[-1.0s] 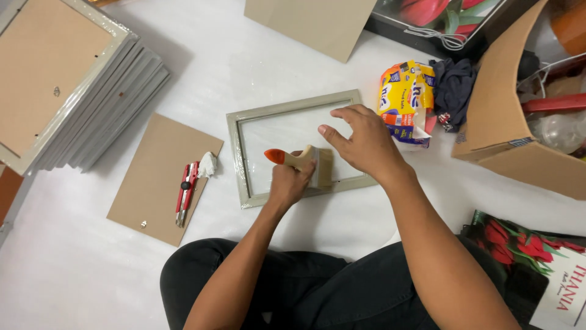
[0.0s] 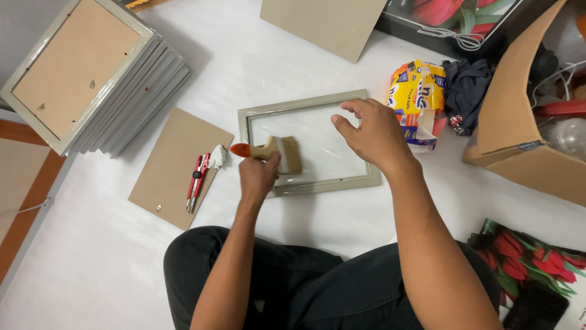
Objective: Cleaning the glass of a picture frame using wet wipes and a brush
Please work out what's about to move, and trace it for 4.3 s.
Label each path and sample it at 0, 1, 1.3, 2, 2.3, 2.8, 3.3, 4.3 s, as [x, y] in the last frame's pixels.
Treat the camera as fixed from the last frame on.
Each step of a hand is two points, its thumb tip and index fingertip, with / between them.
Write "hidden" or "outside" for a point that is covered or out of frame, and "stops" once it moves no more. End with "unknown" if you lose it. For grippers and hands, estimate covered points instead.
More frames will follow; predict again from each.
wooden paintbrush with orange handle tip: [268, 153] [248, 142] [275, 128] [276, 123] [229, 130] [248, 152] [326, 149] [348, 126]
left hand: [276, 157]/[271, 160] [256, 143]/[251, 146] [285, 126]/[278, 123] [284, 126]/[282, 133] [238, 134]/[233, 138] [254, 157]/[247, 147] [331, 161]/[323, 153] [348, 136]/[342, 134]
right hand: [337, 116]/[345, 108] [355, 123]/[351, 115] [366, 104]/[364, 95] [363, 106]/[364, 98] [361, 107]/[363, 100] [353, 104]/[357, 99] [351, 104]/[355, 97] [363, 104]/[360, 90]

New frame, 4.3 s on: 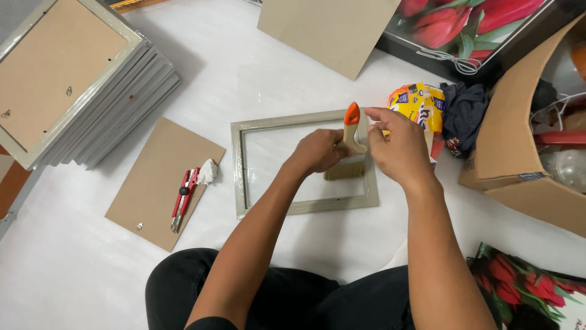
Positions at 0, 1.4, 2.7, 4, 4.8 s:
wooden paintbrush with orange handle tip: [349, 145] [291, 155] [285, 122] [255, 126] [316, 178]
left hand: [350, 156]/[342, 152] [293, 166]/[281, 158] [168, 134]/[165, 127] [165, 134]/[166, 128] [191, 139]/[188, 131]
right hand: [370, 127]/[366, 112] [339, 146]/[337, 127] [286, 133]/[296, 136] [263, 138]/[266, 132] [319, 188]/[317, 175]

